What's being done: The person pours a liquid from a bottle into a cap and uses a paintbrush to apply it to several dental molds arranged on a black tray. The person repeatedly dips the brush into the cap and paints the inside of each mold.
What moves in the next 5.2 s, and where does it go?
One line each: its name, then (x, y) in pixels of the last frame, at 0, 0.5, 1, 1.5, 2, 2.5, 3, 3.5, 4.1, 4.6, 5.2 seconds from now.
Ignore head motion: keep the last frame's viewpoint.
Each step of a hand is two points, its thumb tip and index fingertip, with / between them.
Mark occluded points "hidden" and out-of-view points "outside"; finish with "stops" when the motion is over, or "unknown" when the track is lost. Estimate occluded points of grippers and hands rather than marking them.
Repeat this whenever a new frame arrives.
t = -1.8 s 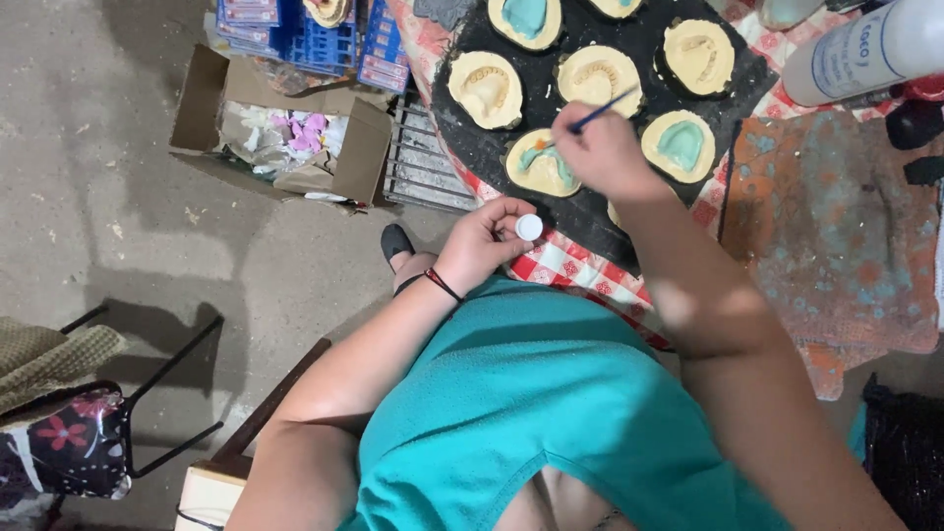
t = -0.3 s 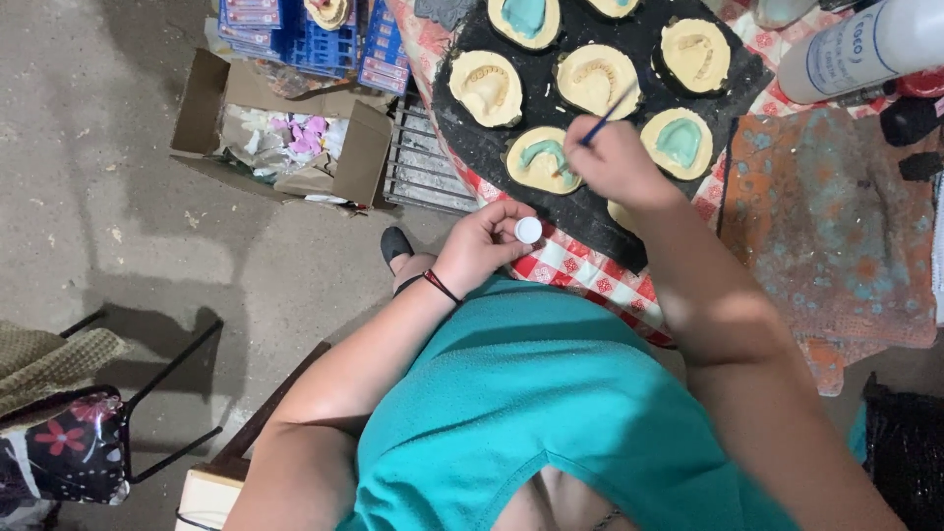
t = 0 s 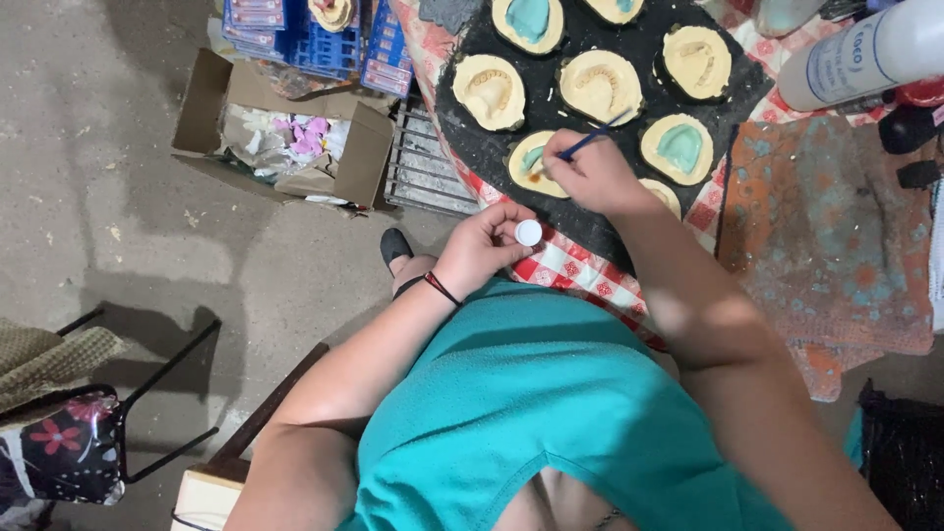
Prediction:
blue paintbrush: (578, 146) (582, 142) (540, 111) (580, 101) (625, 122) (605, 167) (615, 176) (633, 151) (607, 160) (607, 172) (655, 229)
small white bottle cap: (528, 233) (530, 233) (529, 233) (529, 233) (533, 232) (534, 234) (535, 235) (536, 234) (536, 231) (533, 228) (541, 194)
left hand: (529, 252)/(533, 217) (531, 252)/(534, 217) (530, 254)/(534, 219) (532, 250)/(536, 225) (533, 252)/(537, 216) (534, 254)/(539, 217) (536, 254)/(541, 220) (535, 254)/(542, 220) (538, 252)/(541, 216) (533, 248)/(537, 213) (551, 215)/(550, 177)
right hand: (551, 160)/(547, 164) (552, 156)/(546, 159) (526, 133)/(524, 134) (551, 116)/(546, 127) (594, 137)/(590, 141) (573, 162)/(571, 169) (583, 178)/(576, 180) (599, 172)/(593, 173) (575, 159)/(573, 159) (577, 163)/(578, 174) (596, 220)/(582, 213)

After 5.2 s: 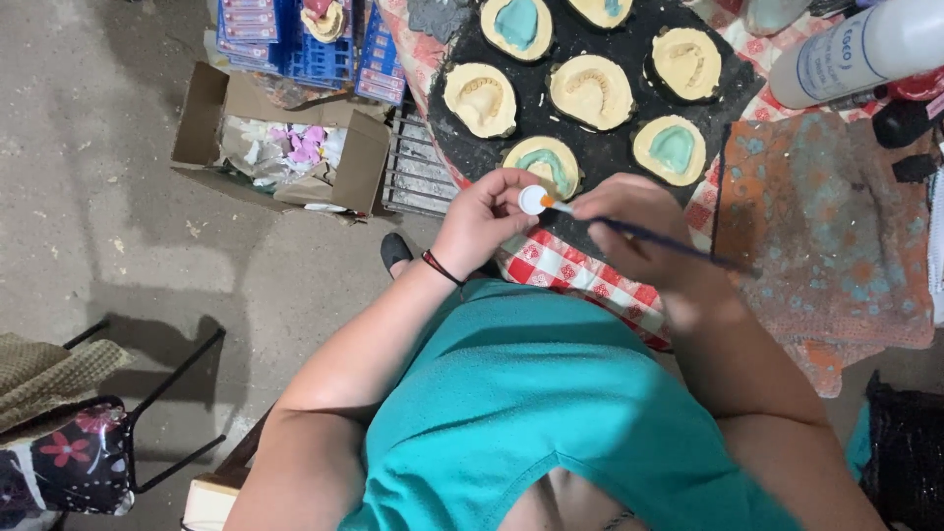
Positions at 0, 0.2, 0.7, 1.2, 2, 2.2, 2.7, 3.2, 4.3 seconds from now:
blue paintbrush: (643, 233) (623, 248) (650, 202) (663, 74) (634, 81) (651, 72) (652, 76) (656, 71) (691, 46)
small white bottle cap: (533, 199) (543, 197) (550, 194) (543, 190) (556, 213) stops
left hand: (543, 220)/(541, 182) (549, 216)/(549, 178) (555, 212)/(555, 177) (548, 212)/(550, 177) (557, 233)/(563, 201) stops
right hand: (585, 226)/(572, 219) (581, 224)/(565, 211) (595, 192)/(577, 193) (615, 72)/(601, 83) (596, 68)/(588, 78) (611, 66)/(597, 78) (620, 61)/(610, 76) (624, 58)/(613, 66) (649, 40)/(638, 51)

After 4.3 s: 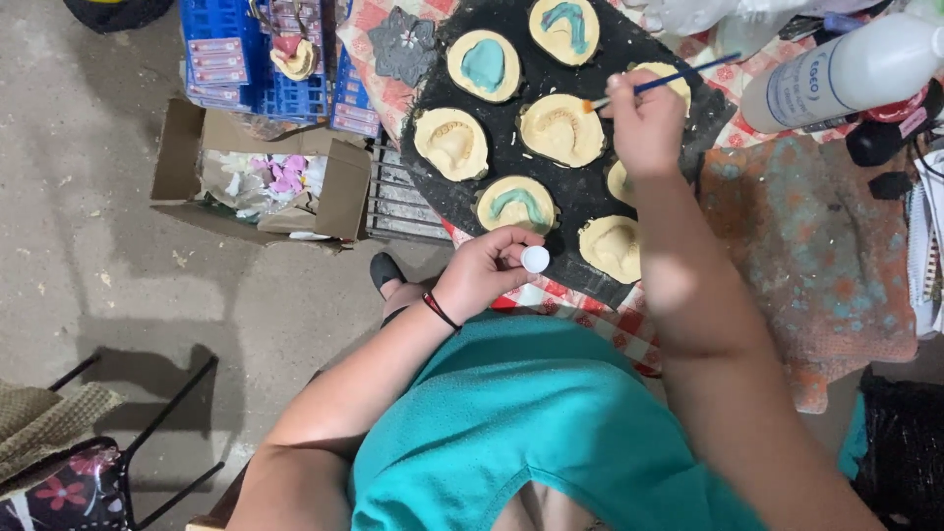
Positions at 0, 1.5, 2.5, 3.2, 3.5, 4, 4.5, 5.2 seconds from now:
blue paintbrush: (659, 83) (645, 178) (643, 130) (604, 139) (625, 133) (626, 145) (648, 114) (648, 72)
small white bottle cap: (534, 260) (526, 223) (524, 228) (534, 244) stops
left hand: (535, 277)/(541, 247) (530, 244)/(530, 208) (529, 246)/(527, 213) (535, 265)/(538, 231) stops
right hand: (617, 78)/(607, 88) (593, 164)/(584, 174) (602, 122)/(588, 127) (565, 132)/(562, 144) (596, 119)/(580, 133) (597, 143)/(591, 163) (612, 125)/(606, 137) (614, 82)/(608, 93)

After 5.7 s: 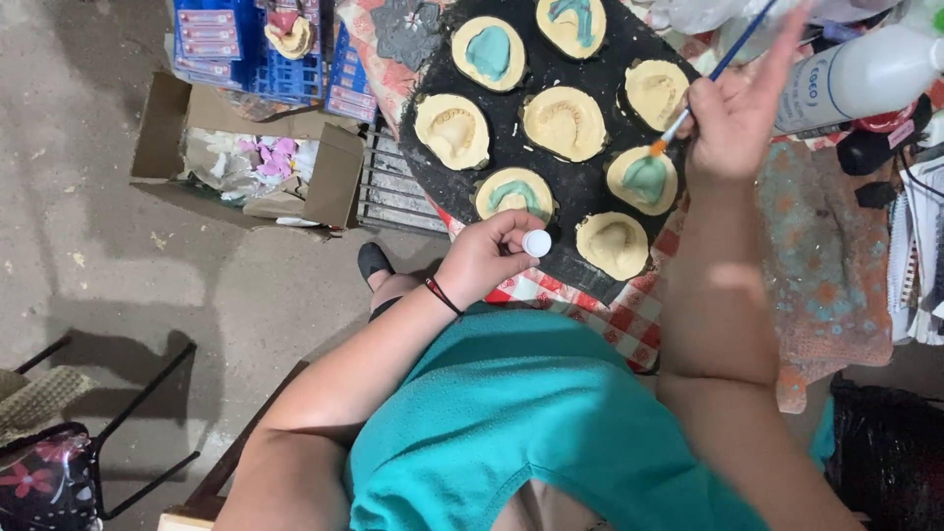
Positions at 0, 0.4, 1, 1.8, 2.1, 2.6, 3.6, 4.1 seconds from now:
blue paintbrush: (714, 75) (657, 116) (626, 140) (698, 139) (654, 229) (617, 254) (688, 127) (623, 129)
small white bottle cap: (537, 243) (534, 245) (536, 245) (531, 216) (533, 208) (536, 210) (523, 211) (530, 223)
left hand: (535, 262)/(542, 233) (534, 264)/(539, 233) (535, 265)/(541, 232) (533, 237)/(534, 199) (538, 227)/(537, 189) (537, 228)/(541, 190) (529, 231)/(527, 194) (534, 246)/(534, 209)
right hand: (702, 76)/(806, 10) (645, 108)/(637, 89) (615, 133)/(605, 132) (665, 157)/(704, 109) (620, 229)/(622, 206) (576, 236)/(565, 219) (648, 126)/(641, 127) (606, 135)/(601, 140)

